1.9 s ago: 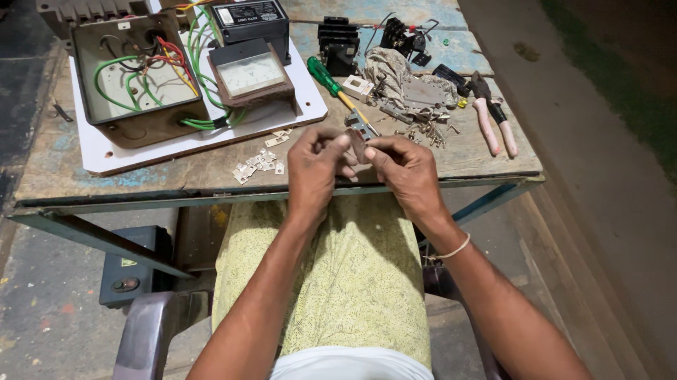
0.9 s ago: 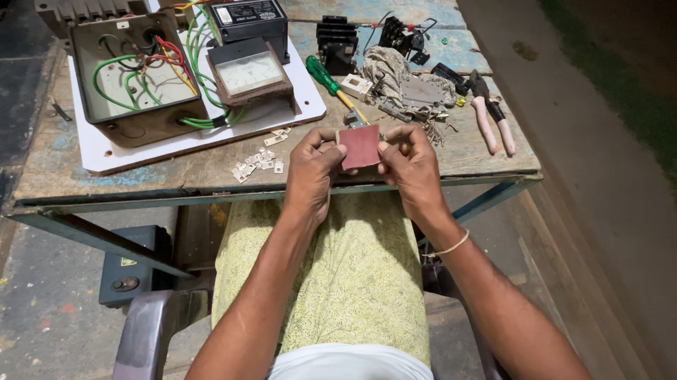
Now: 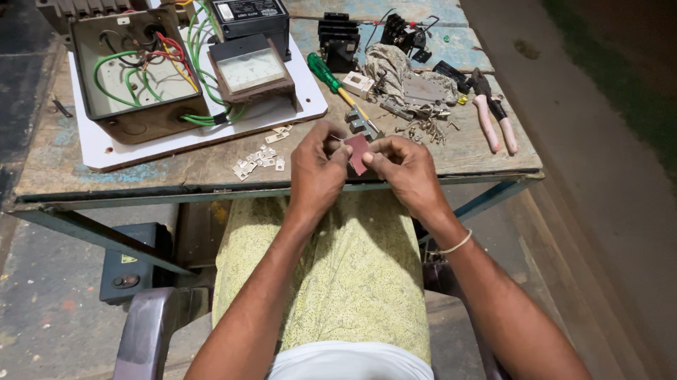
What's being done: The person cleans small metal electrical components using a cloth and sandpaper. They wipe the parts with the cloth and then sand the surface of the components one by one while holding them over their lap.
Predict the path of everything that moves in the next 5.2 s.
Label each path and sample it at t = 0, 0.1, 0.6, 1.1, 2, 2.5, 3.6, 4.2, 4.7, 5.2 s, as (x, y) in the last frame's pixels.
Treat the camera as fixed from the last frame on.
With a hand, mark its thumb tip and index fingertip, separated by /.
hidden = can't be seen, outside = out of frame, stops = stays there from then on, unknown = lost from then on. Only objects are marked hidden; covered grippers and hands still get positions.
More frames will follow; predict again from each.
reddish sandpaper piece: (358, 153) (356, 153) (355, 161) (347, 159) (349, 156) (347, 155) (345, 157) (344, 157) (343, 156) (337, 161)
left hand: (347, 150)/(349, 144) (344, 152)/(343, 144) (344, 166)/(346, 155) (343, 167)/(339, 154) (342, 165)/(340, 160) (335, 173)/(338, 163) (330, 174)/(335, 161) (333, 170)/(336, 161) (331, 167)/(330, 152) (333, 168)/(333, 135)
right hand: (367, 156)/(367, 153) (366, 155)/(368, 150) (361, 149)/(356, 145) (364, 148)/(348, 138) (359, 156)/(359, 149) (356, 156)/(356, 153) (348, 149)/(352, 151) (351, 151)/(350, 150) (352, 150)/(355, 152) (346, 160)/(350, 155)

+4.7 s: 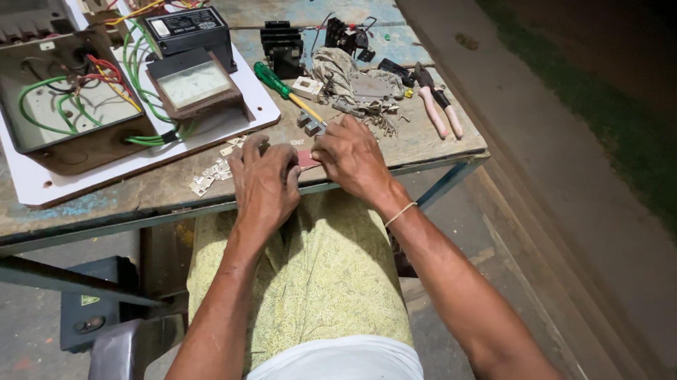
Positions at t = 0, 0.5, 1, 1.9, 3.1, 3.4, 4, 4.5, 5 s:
left hand: (296, 172)/(292, 157) (298, 172)/(293, 139) stops
right hand: (315, 152)/(318, 154) (310, 162)/(312, 158) (307, 165)/(310, 160) (311, 159)/(315, 159) stops

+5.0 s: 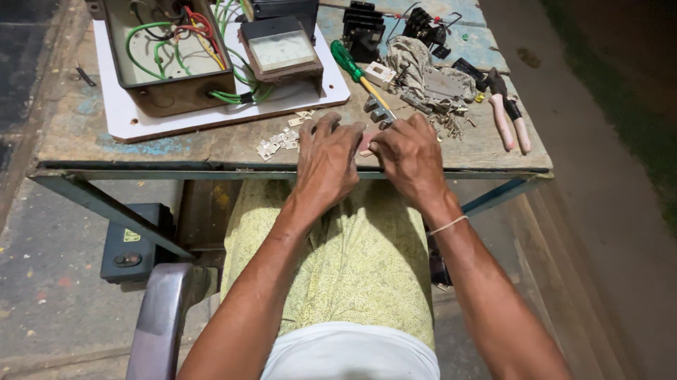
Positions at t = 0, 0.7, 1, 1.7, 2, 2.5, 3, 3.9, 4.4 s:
left hand: (345, 152)/(360, 122) (349, 154)/(362, 122) (348, 154)/(363, 124) (363, 159)/(361, 149) (360, 157)/(361, 147) (358, 157)/(359, 140) (360, 156)/(360, 146) (362, 154)/(358, 149) (359, 146)/(358, 104)
right hand: (371, 143)/(377, 142) (364, 149)/(368, 142) (372, 141)/(374, 142) (443, 132)/(442, 130) (438, 137)/(442, 131) (430, 136)/(436, 127) (427, 135)/(430, 130) (378, 147)/(382, 144) (372, 146)/(376, 143)

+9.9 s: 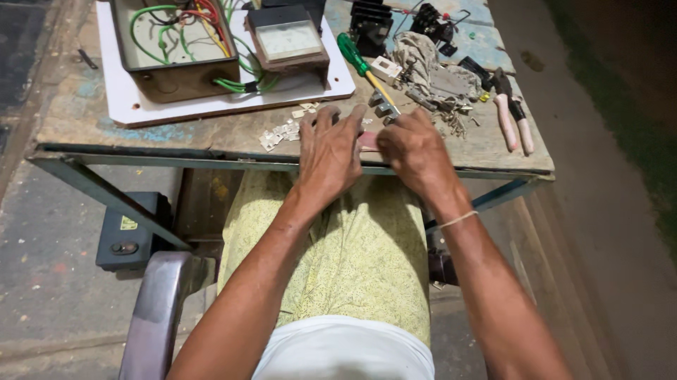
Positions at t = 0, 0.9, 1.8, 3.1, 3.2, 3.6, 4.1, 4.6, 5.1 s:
reddish sandpaper piece: (367, 140) hidden hidden (365, 144) (366, 147) (369, 161) (392, 139) (383, 148) (378, 148)
small metal contact: hidden hidden (370, 133) (339, 139) (340, 140) (341, 140) (356, 146) stops
left hand: (354, 144)/(360, 104) (350, 146)/(361, 103) (361, 142)/(365, 132) (338, 141)/(346, 134) (340, 141)/(345, 138) (339, 142)/(342, 140) (353, 148)/(359, 153) (357, 151)/(360, 156) (359, 151)/(361, 157)
right hand: (379, 144)/(378, 143) (374, 144)/(374, 143) (377, 136)/(372, 133) (369, 153)/(376, 140) (371, 149)/(380, 142) (364, 156)/(366, 145) (381, 139)/(385, 124) (378, 140)/(378, 140) (372, 144)/(374, 139)

